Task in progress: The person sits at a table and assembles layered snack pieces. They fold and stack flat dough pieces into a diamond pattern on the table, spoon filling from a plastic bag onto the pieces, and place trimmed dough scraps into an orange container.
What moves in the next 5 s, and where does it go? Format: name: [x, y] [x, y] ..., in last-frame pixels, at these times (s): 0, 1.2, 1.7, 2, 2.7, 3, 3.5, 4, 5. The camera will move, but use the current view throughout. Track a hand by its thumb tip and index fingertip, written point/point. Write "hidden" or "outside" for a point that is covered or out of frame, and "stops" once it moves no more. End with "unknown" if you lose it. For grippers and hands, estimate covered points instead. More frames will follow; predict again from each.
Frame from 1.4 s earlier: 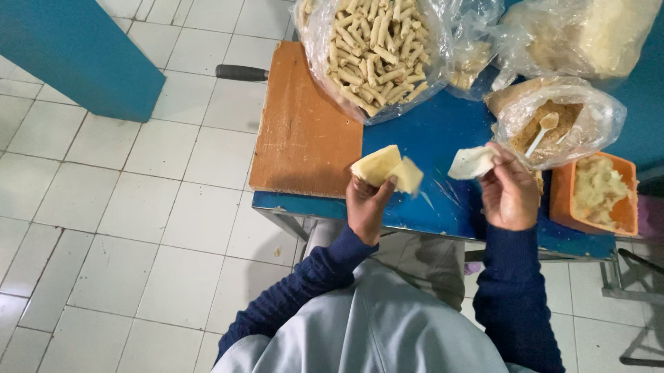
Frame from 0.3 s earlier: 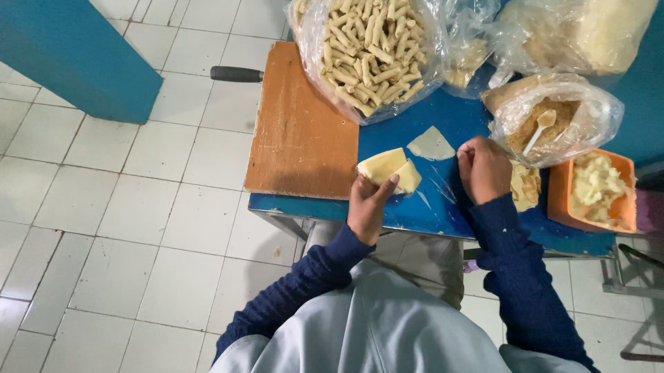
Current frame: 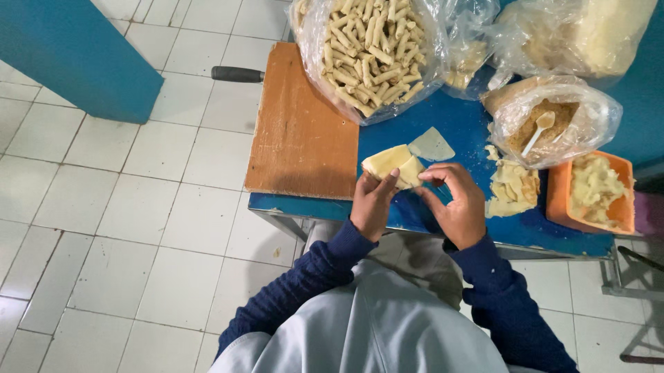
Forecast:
stack of pale yellow dough wrappers: [392, 166] [398, 169] [400, 167] [400, 170] [407, 169] [405, 175] [408, 177] [399, 173] [356, 149]
thin triangular dough sheet: hidden [421, 183] [433, 190] [432, 197] [432, 186] [430, 193] [429, 194] [419, 206] [453, 120]
left hand: [395, 172]/[397, 157] [413, 178]/[414, 160] [423, 190]/[407, 158] [421, 191]/[406, 159] [434, 203]/[407, 158] [423, 200]/[412, 165] [427, 206]/[413, 166] [412, 194]/[401, 161] [366, 168]/[369, 142]
right hand: [420, 190]/[428, 176] [430, 184]/[437, 172] [444, 188]/[438, 188] [447, 191]/[442, 190] [441, 193]/[438, 193] [438, 198]/[435, 193] [436, 201]/[431, 201] [448, 200]/[431, 199] [458, 134]/[459, 130]

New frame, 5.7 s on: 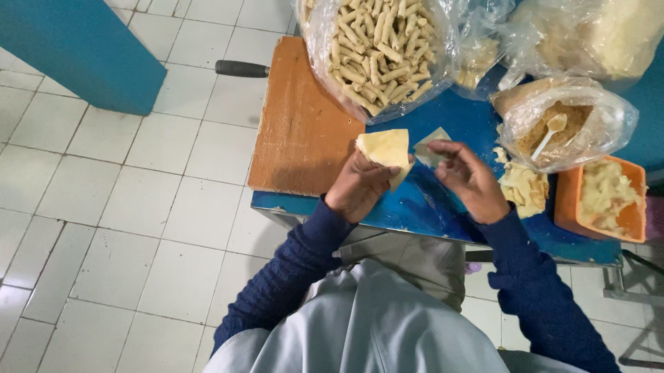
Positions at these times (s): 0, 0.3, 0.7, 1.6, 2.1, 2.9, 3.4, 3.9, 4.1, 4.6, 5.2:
stack of pale yellow dough wrappers: [385, 148] [387, 150] [406, 175] [391, 194] [403, 190] [402, 194] [396, 189] [406, 177] [404, 178] [407, 182] [401, 178]
thin triangular dough sheet: hidden hidden [419, 208] [438, 149] [434, 155] [434, 149] hidden hidden hidden hidden hidden
thin triangular dough sheet: hidden hidden hidden hidden hidden [440, 174] [434, 157] stops
left hand: [396, 171]/[401, 141] [404, 171]/[403, 143] [408, 188]/[409, 158] [379, 192]/[395, 183] [378, 181]/[401, 170] [394, 192]/[403, 185] [391, 186]/[400, 168] [390, 170]/[411, 155] [395, 172]/[410, 154] [401, 177]/[413, 156] [412, 189]/[399, 170]
right hand: [437, 172]/[433, 148] [433, 173]/[429, 167] [434, 186]/[422, 187] [460, 147]/[458, 144] [439, 170]/[434, 159] [458, 168]/[452, 167] [439, 176]/[436, 170] [409, 193]/[418, 181] [419, 187]/[419, 182] [418, 189]/[417, 186] [424, 189]/[420, 187]

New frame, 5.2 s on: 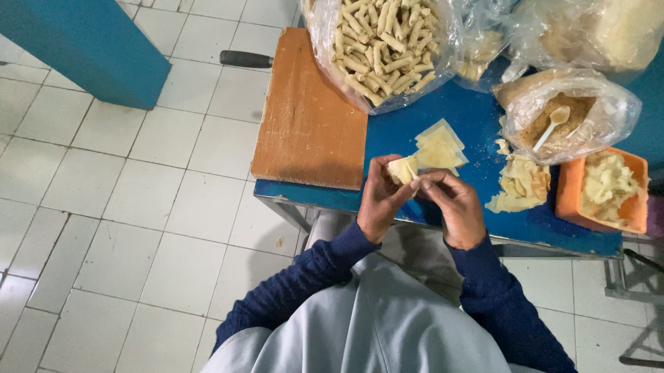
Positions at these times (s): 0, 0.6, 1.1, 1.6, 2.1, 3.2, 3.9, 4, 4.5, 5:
thin triangular dough sheet: hidden [475, 157] [435, 162] [437, 157] [437, 157] hidden hidden hidden hidden hidden
thin triangular dough sheet: hidden hidden hidden hidden [417, 194] [433, 172] [436, 174] hidden hidden hidden
thin triangular dough sheet: hidden hidden hidden hidden hidden hidden [472, 153] [439, 172] [435, 176] hidden
left hand: [413, 182]/[401, 163] [384, 168]/[382, 161] [386, 167]/[382, 157] [406, 176]/[402, 172] [414, 184]/[410, 178] [397, 169]/[392, 159] [393, 169]/[390, 166] [391, 165]/[389, 163] [394, 164]/[400, 168] [421, 187]/[411, 178]
right hand: [426, 183]/[421, 180] [494, 162]/[491, 160] [433, 181]/[434, 177] [421, 181]/[426, 173] [427, 188]/[424, 186] [431, 193]/[432, 183] [478, 158]/[482, 155] [457, 167]/[460, 163] [432, 199]/[438, 185] [431, 185]/[429, 180]

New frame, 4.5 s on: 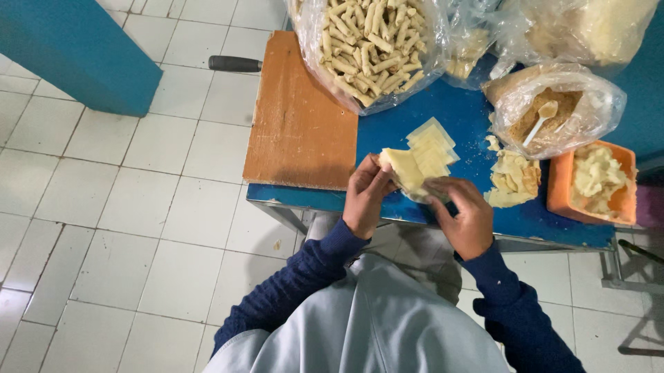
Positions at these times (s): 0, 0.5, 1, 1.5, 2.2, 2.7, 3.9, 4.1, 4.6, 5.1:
stack of pale yellow dough wrappers: [400, 168] [403, 175] [391, 170] [396, 167] [402, 176] [406, 175] [384, 167] [390, 171] [406, 186] [393, 171]
thin triangular dough sheet: hidden [418, 185] [431, 180] [424, 190] [422, 198] hidden hidden hidden hidden hidden
thin triangular dough sheet: hidden hidden hidden hidden hidden [411, 194] [420, 191] [424, 190] hidden hidden
left hand: [387, 164]/[393, 167] [415, 185]/[405, 176] [388, 168]/[383, 161] [383, 164]/[387, 164] [412, 182]/[405, 177] [406, 182]/[404, 180] [378, 162]/[377, 159] [386, 167]/[382, 167] [401, 178]/[397, 182] [380, 166]/[379, 169]
right hand: [426, 197]/[431, 183] [425, 183]/[422, 179] [464, 171]/[464, 167] [426, 206]/[424, 194] [422, 186]/[418, 185] [428, 182]/[420, 182] [417, 215]/[411, 204] [408, 218]/[410, 202] [442, 189]/[438, 189] [443, 209]/[437, 198]

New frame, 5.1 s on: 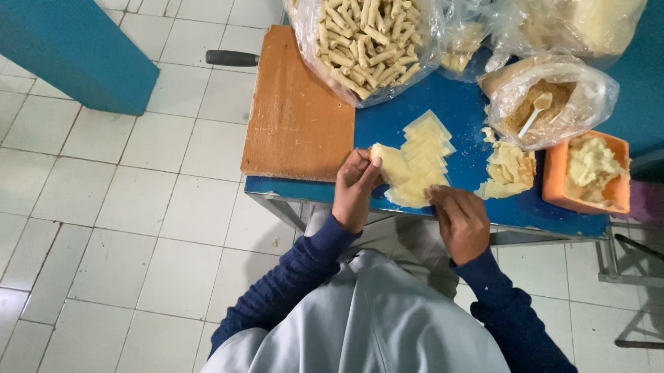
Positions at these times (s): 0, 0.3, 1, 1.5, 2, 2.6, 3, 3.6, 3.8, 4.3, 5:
stack of pale yellow dough wrappers: [390, 164] [394, 165] [341, 130] [337, 140] stops
left hand: [378, 160]/[376, 163] [380, 161]/[384, 165] [336, 131]/[322, 122] [348, 156]/[347, 141] [396, 211]/[403, 195] [400, 218]/[411, 199] [399, 219]/[410, 200] [396, 220]/[409, 202] [397, 220]/[410, 201] [396, 218]/[410, 200] [408, 221]/[411, 191]
right hand: [440, 202]/[434, 191] [440, 204]/[434, 192] [506, 171]/[498, 162] [432, 211]/[434, 198] [430, 198]/[430, 194] [560, 206]/[592, 187] [554, 211]/[585, 202] [566, 225]/[609, 209] [566, 221]/[605, 205] [565, 220]/[608, 200] [447, 208]/[425, 183]

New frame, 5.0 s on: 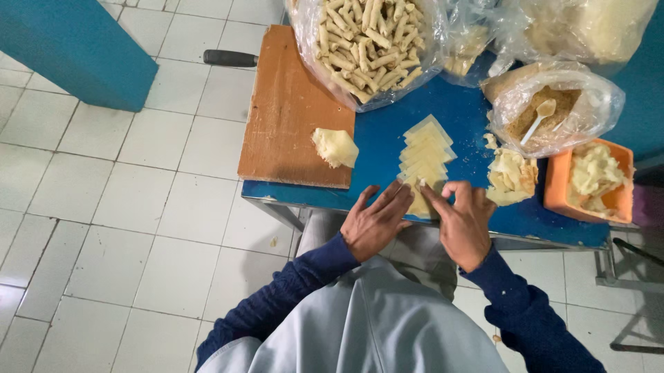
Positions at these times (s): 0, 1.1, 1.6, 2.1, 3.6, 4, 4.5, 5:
left hand: [407, 225]/[410, 195] [407, 222]/[411, 195] [412, 219]/[409, 200] [421, 225]/[412, 200] [423, 192]/[418, 153] [423, 189]/[418, 152] stops
right hand: [447, 212]/[424, 187] [460, 182]/[445, 182] [461, 196]/[422, 178] [473, 177]/[444, 156] [469, 153]/[442, 128] [474, 148]/[438, 126] [463, 143]/[427, 122] [451, 159]/[426, 138]

